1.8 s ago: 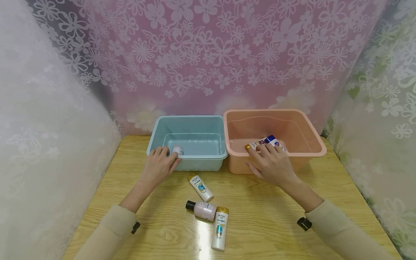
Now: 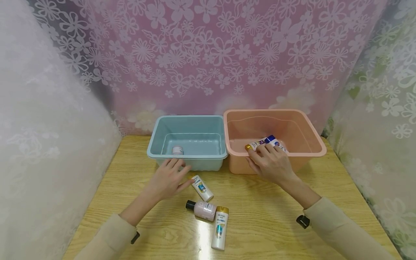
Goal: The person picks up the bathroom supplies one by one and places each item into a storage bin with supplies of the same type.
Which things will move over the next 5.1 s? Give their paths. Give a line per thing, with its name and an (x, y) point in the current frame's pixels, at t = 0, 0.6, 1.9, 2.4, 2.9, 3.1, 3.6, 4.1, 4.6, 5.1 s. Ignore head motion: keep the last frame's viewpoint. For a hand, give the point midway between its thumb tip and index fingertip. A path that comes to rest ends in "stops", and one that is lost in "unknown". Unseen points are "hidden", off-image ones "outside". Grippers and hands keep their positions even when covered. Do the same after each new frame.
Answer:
pink bottle with black cap: (202, 209) (202, 209) (202, 209) (202, 209) (202, 209) (204, 210) (203, 210) (202, 208) (200, 204) (198, 197)
left hand: (197, 174) (204, 193) (210, 209) (210, 211) (211, 211) (211, 211) (211, 211) (208, 210) (206, 205) (203, 199)

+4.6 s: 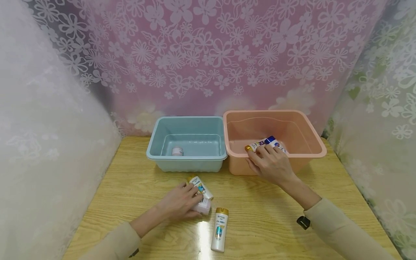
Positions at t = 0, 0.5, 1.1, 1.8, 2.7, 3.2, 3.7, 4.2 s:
pink bottle with black cap: (199, 205) (198, 199) (195, 187) (191, 171) (185, 150) (184, 144) (184, 143) (183, 142)
left hand: (205, 206) (202, 200) (200, 188) (196, 172) (190, 152) (191, 146) stops

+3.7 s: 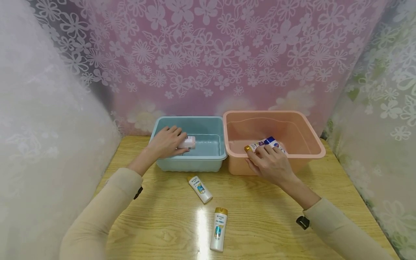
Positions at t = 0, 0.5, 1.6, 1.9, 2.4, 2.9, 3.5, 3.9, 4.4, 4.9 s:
pink bottle with black cap: (185, 142) (184, 141) (206, 147) stops
left hand: (191, 143) (190, 142) (188, 140) (189, 139) (192, 141) (196, 146) (202, 156) (205, 163) (206, 171) (210, 185)

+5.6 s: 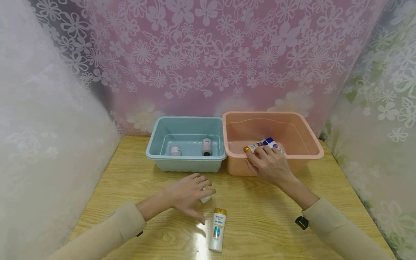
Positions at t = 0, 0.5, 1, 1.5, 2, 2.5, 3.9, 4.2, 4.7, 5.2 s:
white shampoo bottle with gold cap: (218, 230) (218, 230) (218, 230) (218, 230) (218, 230) (218, 230) (212, 222) (210, 218) (209, 208) (206, 199)
left hand: (215, 206) (218, 219) (222, 229) (225, 236) (226, 239) (224, 241) (219, 234) (218, 230) (216, 218) (213, 208)

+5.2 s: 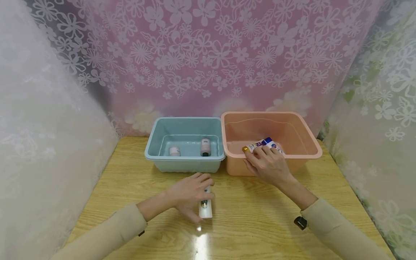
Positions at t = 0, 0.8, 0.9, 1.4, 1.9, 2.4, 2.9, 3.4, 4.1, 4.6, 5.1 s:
white shampoo bottle with gold cap: (205, 199) (199, 181) (198, 178) (193, 169) (184, 155) (182, 149) (182, 143) (182, 140) (183, 138) (188, 143) (193, 148)
left hand: (212, 208) (206, 190) (205, 187) (202, 176) (194, 161) (192, 155) (193, 149) (194, 144) (193, 141) stops

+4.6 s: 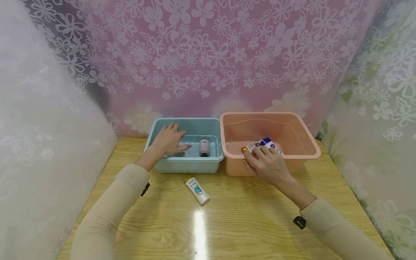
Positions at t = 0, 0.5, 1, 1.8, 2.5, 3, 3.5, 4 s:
left hand: (192, 140) (193, 140) (196, 140) (200, 150) (204, 161) (206, 174) (208, 184) (210, 193)

